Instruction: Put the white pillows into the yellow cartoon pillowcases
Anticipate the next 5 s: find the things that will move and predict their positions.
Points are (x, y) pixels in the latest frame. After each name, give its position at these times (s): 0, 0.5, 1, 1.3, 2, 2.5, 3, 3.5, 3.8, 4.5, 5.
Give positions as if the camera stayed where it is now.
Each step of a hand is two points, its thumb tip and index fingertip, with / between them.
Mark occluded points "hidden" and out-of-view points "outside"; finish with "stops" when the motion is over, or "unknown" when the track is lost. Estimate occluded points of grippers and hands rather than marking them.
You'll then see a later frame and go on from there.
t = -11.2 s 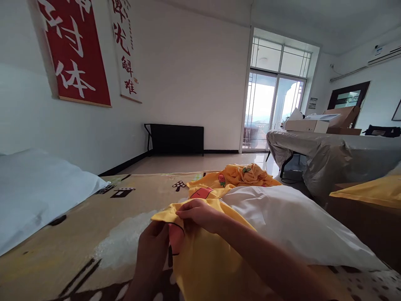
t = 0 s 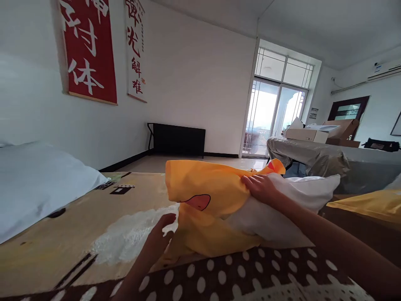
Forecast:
yellow cartoon pillowcase: (210, 205) (214, 207) (215, 208) (228, 207) (261, 212) (262, 211) (245, 222) (243, 231) (240, 226) (241, 229) (241, 234)
white pillow: (285, 213) (293, 210) (291, 202) (295, 203) (338, 232) (339, 232) (341, 229) (338, 227) (337, 229) (333, 229) (334, 226)
left hand: (173, 229)/(175, 221) (177, 194)/(178, 199) unknown
right hand: (246, 182)/(242, 182) (252, 188)/(245, 188) (254, 193)/(243, 182) (254, 200)/(244, 194) (213, 214)/(214, 216) (212, 225)/(216, 235) (212, 193)/(209, 195) (201, 203)/(200, 208) (211, 199)/(214, 204) (223, 199)/(221, 204) (211, 200)/(211, 206)

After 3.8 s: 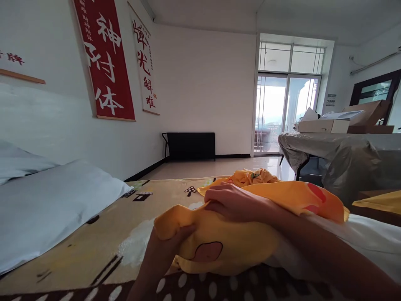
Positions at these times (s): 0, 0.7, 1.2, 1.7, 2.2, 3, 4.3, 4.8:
yellow cartoon pillowcase: (238, 234) (238, 237) (240, 242) (241, 240) (242, 236) (241, 247) (235, 245) (238, 237)
white pillow: (341, 242) (340, 241) (340, 238) stops
left hand: (195, 221)/(187, 224) (184, 222)/(186, 215) (196, 220)/(192, 219) (191, 224)/(183, 242) (186, 224)/(178, 242) unknown
right hand: (206, 207)/(211, 212) (221, 205)/(219, 211) (208, 207)/(210, 213) (208, 212)/(213, 218) (203, 212)/(217, 211) (197, 221)/(201, 228) (191, 215)/(191, 215) (197, 211)/(191, 211)

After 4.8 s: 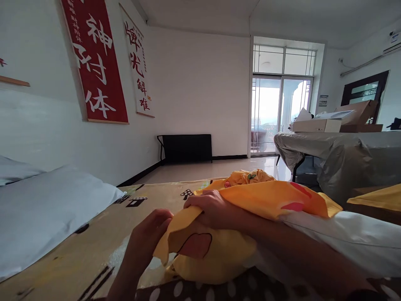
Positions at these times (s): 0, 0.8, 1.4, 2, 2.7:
yellow cartoon pillowcase: (235, 241) (225, 237) (231, 233) (238, 226) (237, 227)
white pillow: (335, 237) (328, 238) (331, 241) (294, 265) (292, 267)
left hand: (172, 219)/(171, 221) (174, 214)/(175, 223) (179, 221)/(173, 223) (184, 227)/(182, 230) (182, 217)/(178, 238)
right hand: (192, 216)/(186, 216) (191, 194)/(190, 185) (188, 209)/(189, 210) (196, 206)/(193, 211) (186, 205)/(190, 202)

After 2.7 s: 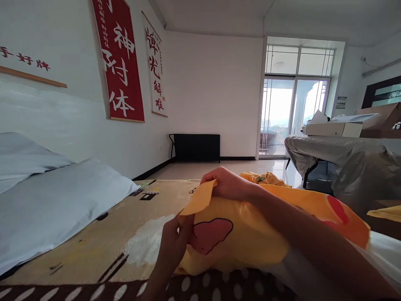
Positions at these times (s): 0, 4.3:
yellow cartoon pillowcase: (247, 227) (263, 216)
white pillow: (307, 274) (394, 272)
left hand: (195, 213)/(190, 233) (186, 234)/(173, 241)
right hand: (200, 201)/(203, 199) (189, 243)/(199, 240)

